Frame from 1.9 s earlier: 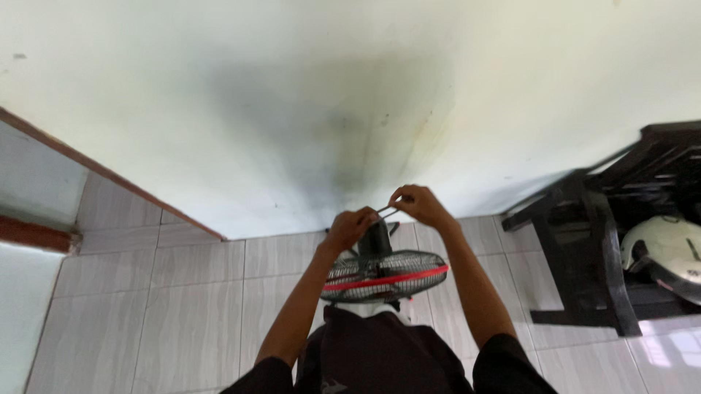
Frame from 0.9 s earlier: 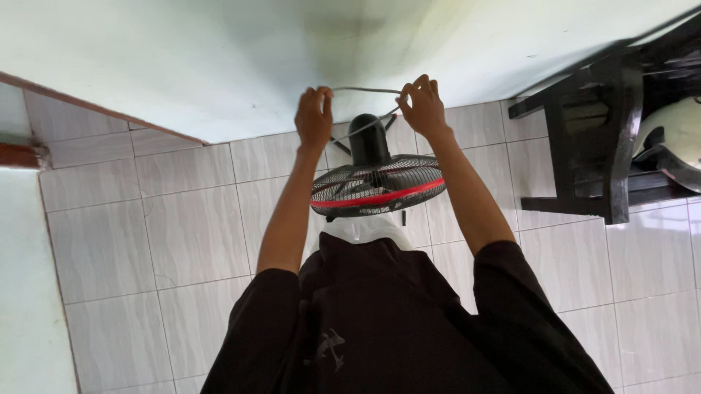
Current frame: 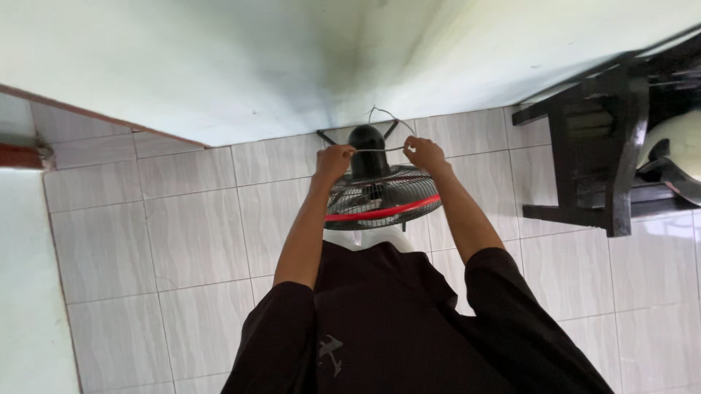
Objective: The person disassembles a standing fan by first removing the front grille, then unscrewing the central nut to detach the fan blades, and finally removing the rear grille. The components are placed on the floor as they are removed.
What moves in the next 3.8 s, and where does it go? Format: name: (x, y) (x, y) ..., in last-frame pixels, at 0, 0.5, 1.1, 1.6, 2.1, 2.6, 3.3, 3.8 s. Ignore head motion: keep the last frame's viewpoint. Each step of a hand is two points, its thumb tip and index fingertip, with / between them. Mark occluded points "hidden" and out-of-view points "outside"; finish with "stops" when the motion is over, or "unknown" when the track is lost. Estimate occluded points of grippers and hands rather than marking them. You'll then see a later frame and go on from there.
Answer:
gray power cord: (383, 149) (389, 162) hidden hidden hidden hidden (405, 203) (405, 203)
black-handled screwdriver: (406, 228) (406, 228) (406, 228) (406, 228) (406, 228) (411, 249) (415, 220) (445, 200)
left hand: (348, 152)/(353, 151) (360, 157)/(365, 152) (382, 226)/(392, 215) (430, 303)/(435, 295) (438, 269)/(440, 265) (426, 228)/(428, 227) (420, 221)/(422, 218) (441, 248)/(442, 251)
right hand: (403, 151)/(405, 147) (403, 154)/(403, 143) (449, 226)/(432, 207) (478, 288)/(460, 276) (449, 263)/(441, 257) (420, 246)/(421, 238) (427, 226)/(429, 223) (451, 244)/(455, 236)

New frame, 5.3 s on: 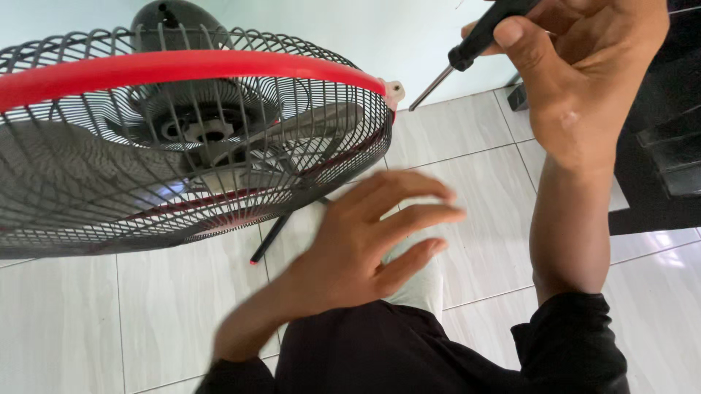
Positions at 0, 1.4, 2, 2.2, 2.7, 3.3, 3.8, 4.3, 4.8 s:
black-handled screwdriver: (469, 50) (432, 45) (413, 41) (416, 56) (416, 55) (403, 61) (401, 78) hidden hidden
left hand: (439, 235)/(451, 201) (369, 125)/(344, 76) (373, 141)/(344, 74) (375, 150)/(348, 85) (374, 150)/(348, 88) (370, 144)/(344, 86) (372, 140)/(343, 83) (369, 130)/(345, 79) (363, 121)/(341, 92)
right hand: (507, 29)/outside (430, 61)/outside (399, 57)/outside (400, 74)/outside (416, 65)/outside (392, 62)/(362, 13) (395, 49)/(417, 23) (399, 48)/(444, 19) (381, 74)/(403, 25)

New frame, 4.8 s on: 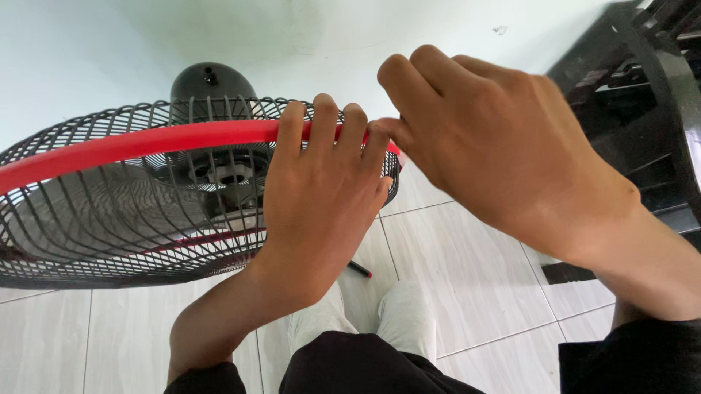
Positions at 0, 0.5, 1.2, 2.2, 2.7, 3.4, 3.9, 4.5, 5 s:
left hand: (371, 162)/(355, 138) (367, 158)/(353, 137) (370, 160)/(352, 132) (370, 162)/(346, 135) (361, 154)/(345, 133) stops
right hand: (392, 129)/(411, 97) (387, 144)/(401, 113) (408, 135)/(409, 111) (372, 133)/(411, 108) (401, 145)/(385, 116) (374, 145)/(384, 112) (415, 136)/(382, 107) (380, 134)/(398, 107) (390, 144)/(390, 117)

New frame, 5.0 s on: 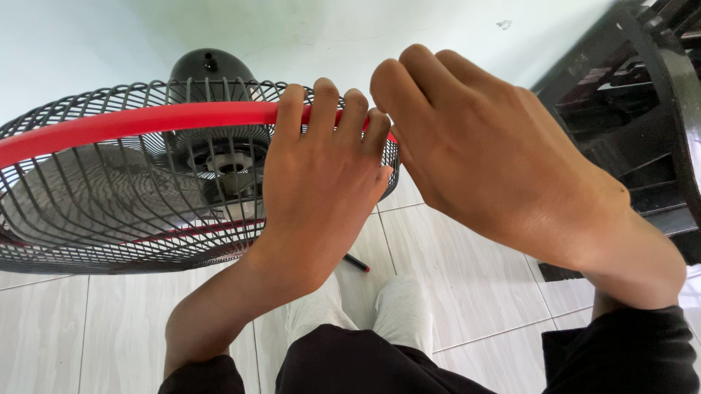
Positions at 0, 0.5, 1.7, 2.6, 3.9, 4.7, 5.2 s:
black-handled screwdriver: hidden hidden hidden hidden (353, 105) (457, 91) (553, 68)
left hand: (364, 144)/(354, 125) (359, 140)/(355, 124) (418, 177)/(428, 160) (403, 145)/(420, 129) (397, 144)/(408, 131) (404, 138)/(411, 121) (409, 133)/(415, 116)
right hand: (402, 132)/(405, 104) (389, 128)/(407, 101) (378, 106)/(406, 84) (383, 116)/(391, 100) (354, 114)/(368, 88) (437, 75)/(451, 52) (466, 70)/(478, 36)

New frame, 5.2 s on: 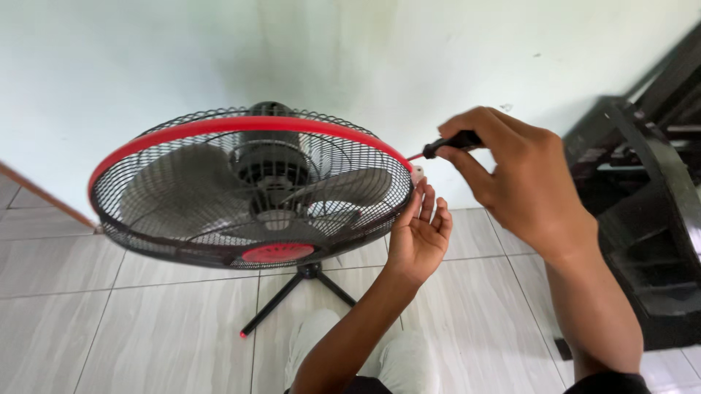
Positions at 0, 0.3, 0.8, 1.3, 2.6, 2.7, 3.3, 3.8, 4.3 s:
black-handled screwdriver: (447, 146) (504, 181) (351, 322) (286, 357) outside stops
left hand: (417, 194)/(423, 181) (394, 228)/(411, 217) (328, 320)/(327, 310) (281, 335)/(284, 333) (52, 195)/(18, 155) (70, 166)/(40, 119) (135, 134)/(150, 120) (130, 127)/(141, 116) (68, 145)/(101, 133)
right hand: (443, 147)/(449, 128) (544, 169)/(546, 169) (367, 321)/(365, 323) (278, 360)/(279, 356) (359, 205)/(376, 189) (339, 175)/(353, 153) (272, 122)/(267, 108) (271, 115)/(267, 111) (302, 119)/(298, 108)

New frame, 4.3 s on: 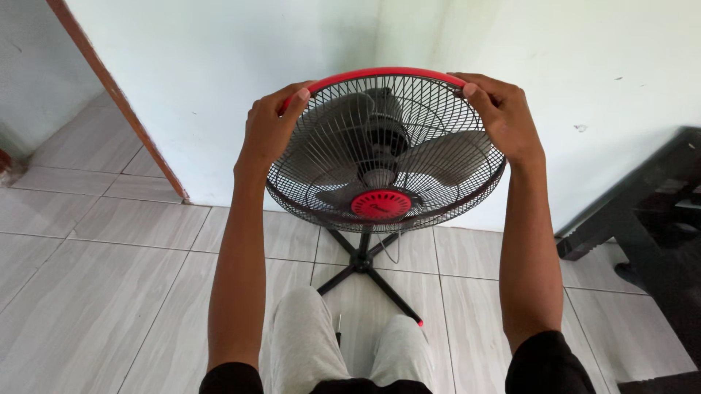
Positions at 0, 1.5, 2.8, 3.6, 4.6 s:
left hand: (308, 91)/(313, 92) (253, 178)/(266, 162) (257, 191)/(278, 175) (264, 195)/(281, 182) (274, 203)/(290, 188)
right hand: (464, 86)/(453, 84) (482, 93)/(462, 107) (506, 122)/(482, 128) (517, 167)/(490, 153) (484, 195)/(472, 179)

